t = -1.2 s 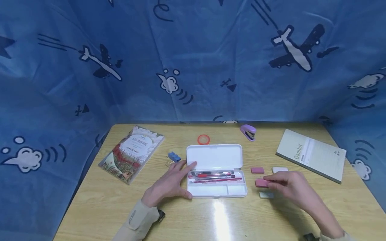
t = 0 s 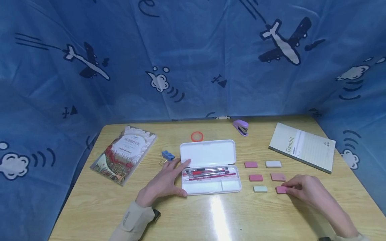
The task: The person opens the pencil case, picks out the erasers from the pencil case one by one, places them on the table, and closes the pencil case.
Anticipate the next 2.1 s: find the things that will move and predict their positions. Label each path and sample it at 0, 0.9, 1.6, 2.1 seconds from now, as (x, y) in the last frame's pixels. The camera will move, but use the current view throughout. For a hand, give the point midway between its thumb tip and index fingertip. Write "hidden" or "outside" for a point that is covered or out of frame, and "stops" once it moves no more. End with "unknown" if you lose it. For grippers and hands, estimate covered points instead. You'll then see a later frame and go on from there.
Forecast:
right hand: (279, 185) (277, 177) (237, 141) (226, 144)

